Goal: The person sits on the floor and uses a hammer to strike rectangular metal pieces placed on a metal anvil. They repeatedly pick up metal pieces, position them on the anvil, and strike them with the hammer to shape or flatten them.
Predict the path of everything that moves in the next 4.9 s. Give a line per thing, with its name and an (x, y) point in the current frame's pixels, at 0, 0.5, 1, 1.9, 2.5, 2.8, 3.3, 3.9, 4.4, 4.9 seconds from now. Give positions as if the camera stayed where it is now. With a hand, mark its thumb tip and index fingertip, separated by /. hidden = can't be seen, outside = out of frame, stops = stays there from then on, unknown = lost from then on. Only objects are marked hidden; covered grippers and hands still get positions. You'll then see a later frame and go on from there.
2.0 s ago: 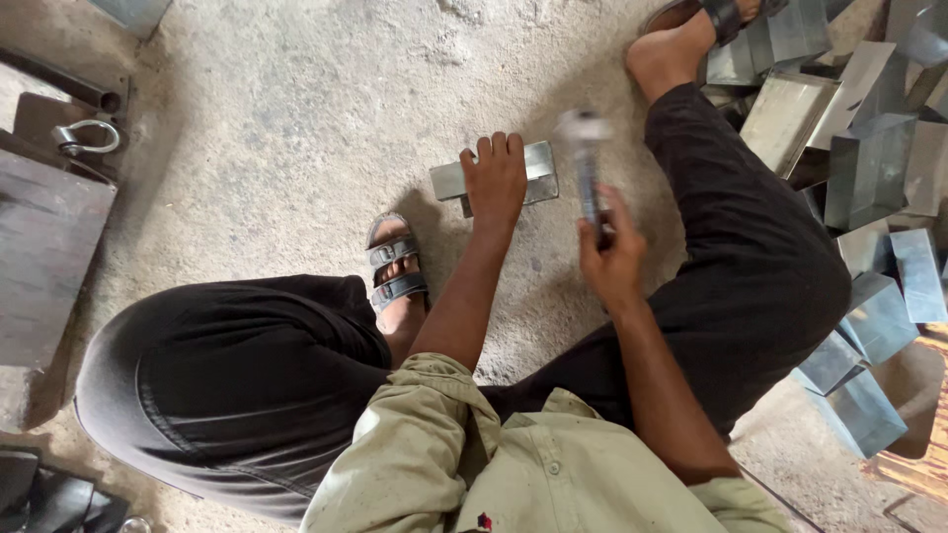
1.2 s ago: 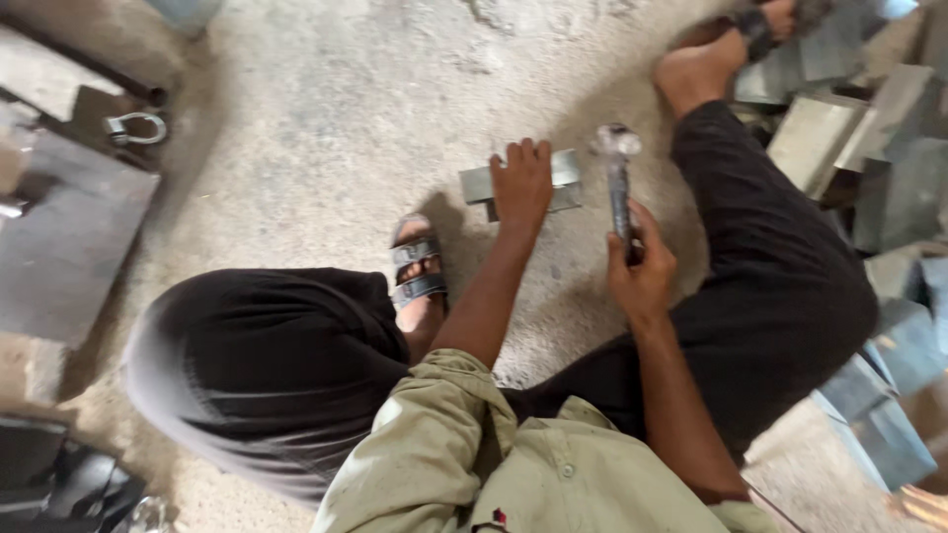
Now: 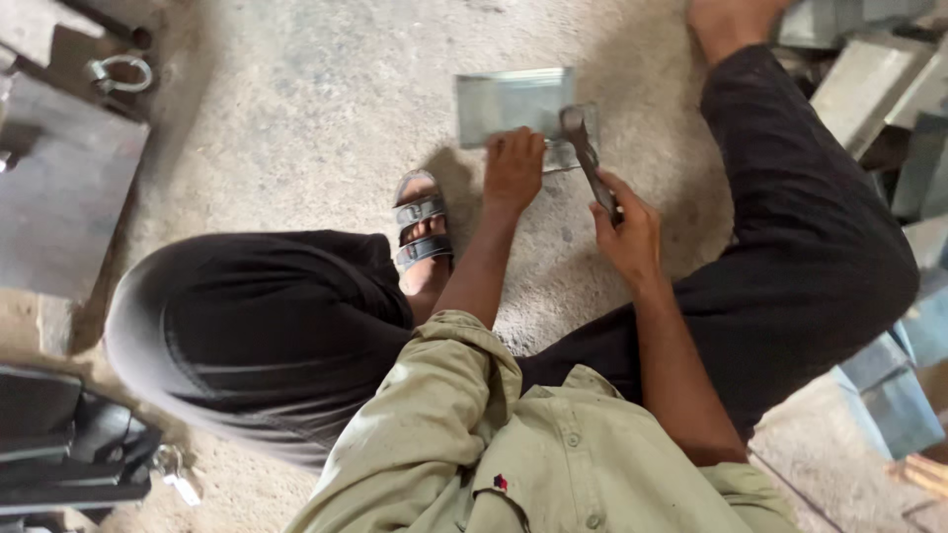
ball-peen hammer: (597, 178) (640, 153) (626, 164) (781, 201) (624, 189) (724, 159) (635, 180) (642, 191) (645, 192) (771, 279)
rectangular sheet-metal box: (514, 108) (511, 104) (518, 109) (522, 138) (520, 139) (524, 140) (527, 145) (528, 148) (528, 142) (585, 110)
left hand: (539, 154)/(539, 142) (545, 151)/(535, 141) (549, 151)/(540, 145) (567, 98)/(544, 131) (563, 101)/(542, 133) (566, 100)/(544, 135) (568, 103)/(547, 138) (574, 102)/(551, 132) (569, 104)/(547, 135) (535, 122)/(532, 112)
right hand: (594, 200)/(602, 167) (622, 200)/(648, 172) (613, 205)/(632, 178) (708, 255)/(764, 231) (629, 221)/(650, 190) (677, 217)/(709, 195) (622, 218)/(637, 189) (634, 230)/(655, 199) (636, 237)/(656, 206) (668, 325)/(732, 312)

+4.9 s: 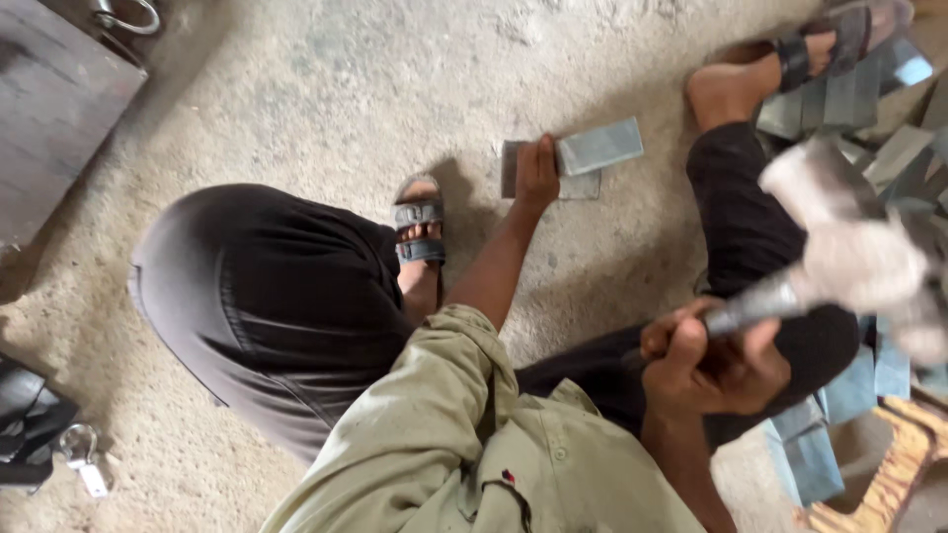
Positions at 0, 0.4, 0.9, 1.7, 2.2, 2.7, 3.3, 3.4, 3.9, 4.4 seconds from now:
ball-peen hammer: (785, 289) (664, 225) (601, 236) (775, 231) (688, 213) (646, 220) (657, 234) (658, 239) (643, 241) (623, 255)
rectangular sheet-metal box: (597, 148) (597, 145) (598, 149) (538, 183) (540, 183) (537, 186) (536, 181) (528, 150) (535, 164) (523, 159)
left hand: (550, 154)/(549, 144) (548, 146)/(550, 141) (548, 141)/(549, 148) (584, 152)/(559, 177) (583, 150)/(561, 173) (582, 152)/(560, 178) (583, 160)/(557, 167) (576, 166)/(555, 161) (495, 99)/(495, 94) (509, 145)/(485, 101)
right hand: (691, 326)/(749, 317) (627, 277)/(653, 262) (597, 277)/(609, 255) (706, 279)/(749, 272) (659, 258)/(688, 234) (630, 253)/(651, 226) (637, 257)/(660, 230) (638, 260)/(662, 236) (627, 255)/(648, 231) (610, 259)/(627, 235)

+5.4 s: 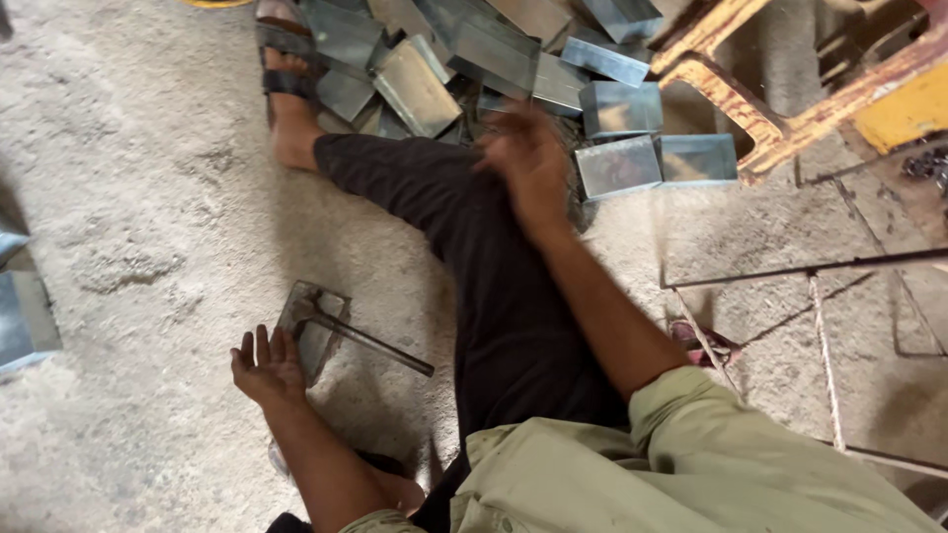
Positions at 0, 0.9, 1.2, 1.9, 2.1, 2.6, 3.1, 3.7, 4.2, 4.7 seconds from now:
crumpled grey-green rag: hidden (521, 167) (535, 165) (599, 311) (643, 244) (691, 97) hidden hidden hidden hidden
rectangular sheet-metal box: (618, 167) (618, 167) (618, 167) (618, 167) (618, 167) (618, 167) (618, 167) (618, 167) (620, 215) (565, 248)
rectangular sheet-metal box: (622, 110) (622, 110) (622, 110) (622, 110) (622, 110) (622, 110) (622, 110) (622, 110) (628, 143) (595, 197)
left hand: (231, 354)/(247, 333) (248, 356)/(256, 344) (245, 352)/(251, 340) (242, 344)/(249, 339) (244, 348)/(250, 339) (247, 344)/(247, 341) (259, 343)/(251, 338) (252, 358)/(240, 356) (247, 366)/(243, 362) (256, 373)/(259, 365)
right hand: (501, 147)/(509, 118) (536, 189)/(550, 136) (536, 200)/(537, 166) (656, 309)/(636, 259) (683, 221)/(688, 183) (892, 33)/(834, 6) (671, 117)/(668, 85) (621, 185)/(621, 146) (630, 199)/(615, 191) (575, 237)/(574, 227)

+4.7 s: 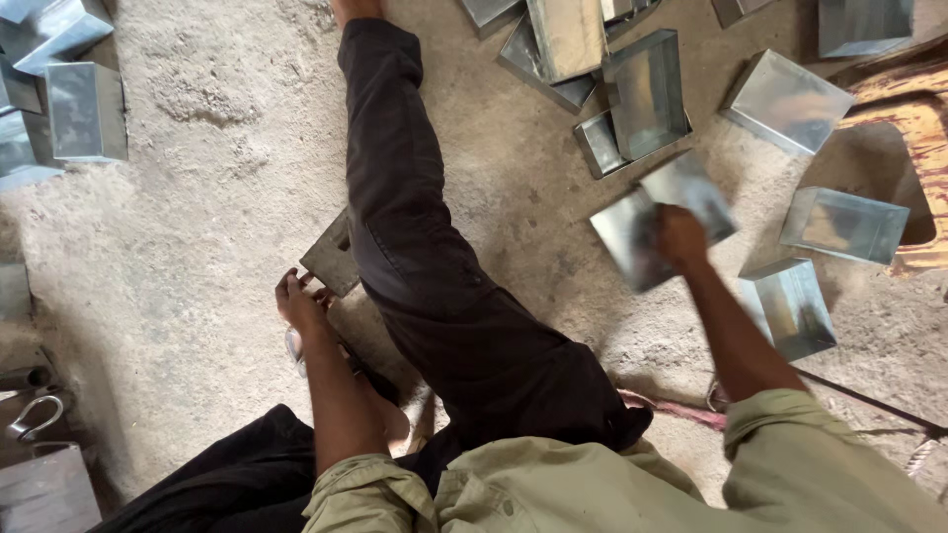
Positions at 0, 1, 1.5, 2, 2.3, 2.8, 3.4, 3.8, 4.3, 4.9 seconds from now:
rectangular sheet-metal box: (633, 241) (548, 223) stops
rectangular sheet-metal box: (690, 198) (608, 201) (608, 201) (608, 201) (608, 201) hidden hidden hidden hidden hidden
rectangular sheet-metal box: (647, 93) (706, 83) (695, 125) (690, 103) (703, 94) (639, 201) (614, 196) stops
rectangular sheet-metal box: (603, 142) (603, 142) (603, 142) (622, 70) (637, 65) (577, 165) (567, 157) stops
rectangular sheet-metal box: (844, 225) (844, 225) (844, 225) (844, 225) (844, 225) (844, 225) (844, 225) (844, 225) (822, 136) (799, 193)
rectangular sheet-metal box: (788, 309) (788, 309) (788, 309) (788, 309) (788, 309) (788, 309) (788, 309) (810, 209) (761, 190) (697, 189)
left hand: (289, 279)/(294, 271) (286, 281)/(294, 273) (289, 283)/(296, 277) (295, 284)/(306, 277) (296, 287)/(307, 281) (294, 286)/(304, 278) (289, 286)/(296, 279) (292, 284)/(298, 278) (292, 287)/(301, 281) (301, 295)/(309, 288)
right hand: (649, 225)/(652, 213) (688, 95)/(694, 91) (662, 106)/(670, 114) (632, 106)/(647, 126) (665, 91)/(677, 82) (594, 195)/(607, 191) (842, 202)/(866, 221) (788, 169)/(822, 165) (770, 187)/(800, 155) (738, 185)/(755, 178)

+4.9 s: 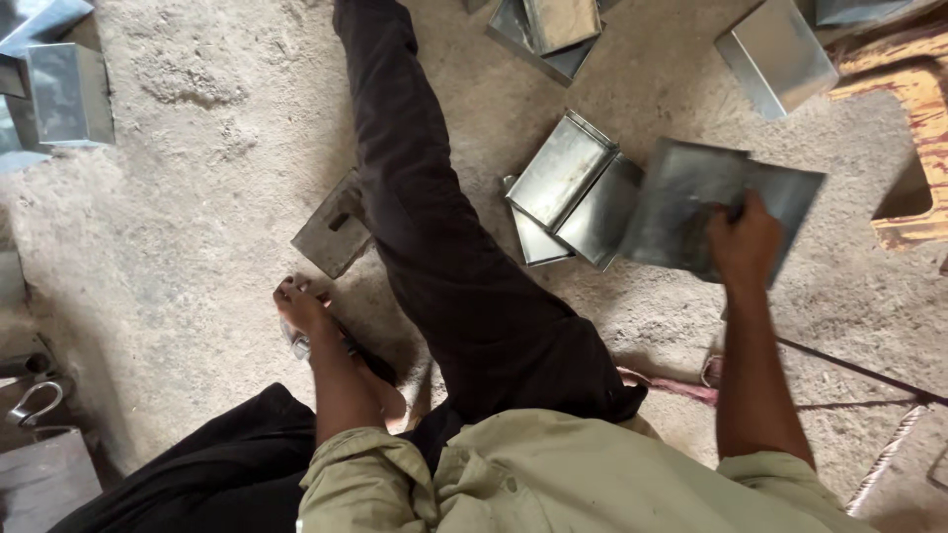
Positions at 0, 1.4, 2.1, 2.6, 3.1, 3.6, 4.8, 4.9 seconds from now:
ball-peen hammer: hidden (420, 247) (420, 247) (420, 247) (400, 248) (393, 236) (373, 203) (369, 222)
flat steel anvil block: (336, 227) (336, 227) (378, 217) (367, 230) (354, 216) stops
rectangular sheet-metal box: (773, 219) (638, 169) stops
rectangular sheet-metal box: (684, 206) (305, 239) (203, 250) (203, 250) (203, 250) (200, 226) (319, 245) (318, 249)
left hand: (282, 282)/(290, 275) (285, 262)/(281, 244) (339, 229)/(345, 235) (320, 233)/(320, 240) (250, 209)/(200, 247) (209, 218)/(214, 234) (305, 222)/(310, 192) (307, 224)/(315, 191)
right hand: (718, 208)/(733, 203) (391, 230)/(394, 204) (380, 190)/(409, 160) (364, 198)/(371, 194) (384, 245)/(404, 238) (390, 250)/(391, 246) (386, 229)/(384, 201) (376, 239)/(370, 207)

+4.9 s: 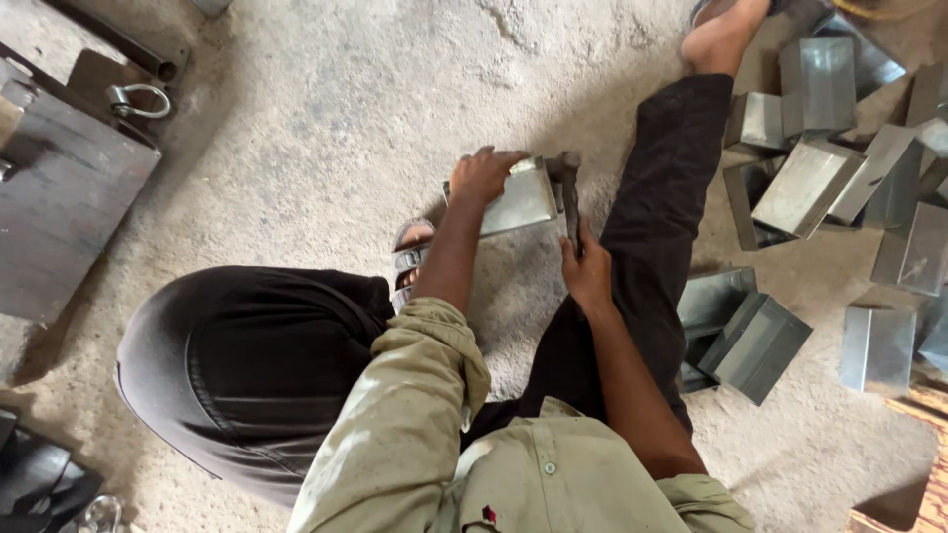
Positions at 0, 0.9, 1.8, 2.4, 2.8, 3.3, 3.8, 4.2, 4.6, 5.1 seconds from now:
ball-peen hammer: (572, 219) (648, 179) (616, 195) (558, 203) (602, 192) (598, 194) (611, 195) (612, 204) (601, 233) (641, 223)
rectangular sheet-metal box: (502, 198) (506, 175) (508, 181) (574, 173) (573, 169) (524, 175) (526, 175) (525, 175) (517, 166) (517, 172)
left hand: (498, 171)/(528, 154) (529, 169)/(530, 154) (526, 162)/(529, 148) (539, 195)/(534, 166) (546, 196)/(540, 161) (544, 164)/(545, 152) (539, 162)/(540, 152) (536, 166)/(538, 155) (563, 195)/(547, 156) (552, 211)/(533, 199)
right hand: (563, 234)/(580, 209) (625, 226)/(656, 189) (603, 235)/(624, 193) (566, 253)/(570, 210) (597, 244)/(615, 202) (590, 224)/(606, 191) (603, 232)/(618, 202) (605, 238)/(620, 210) (592, 250)/(608, 223) (629, 266)/(656, 240)

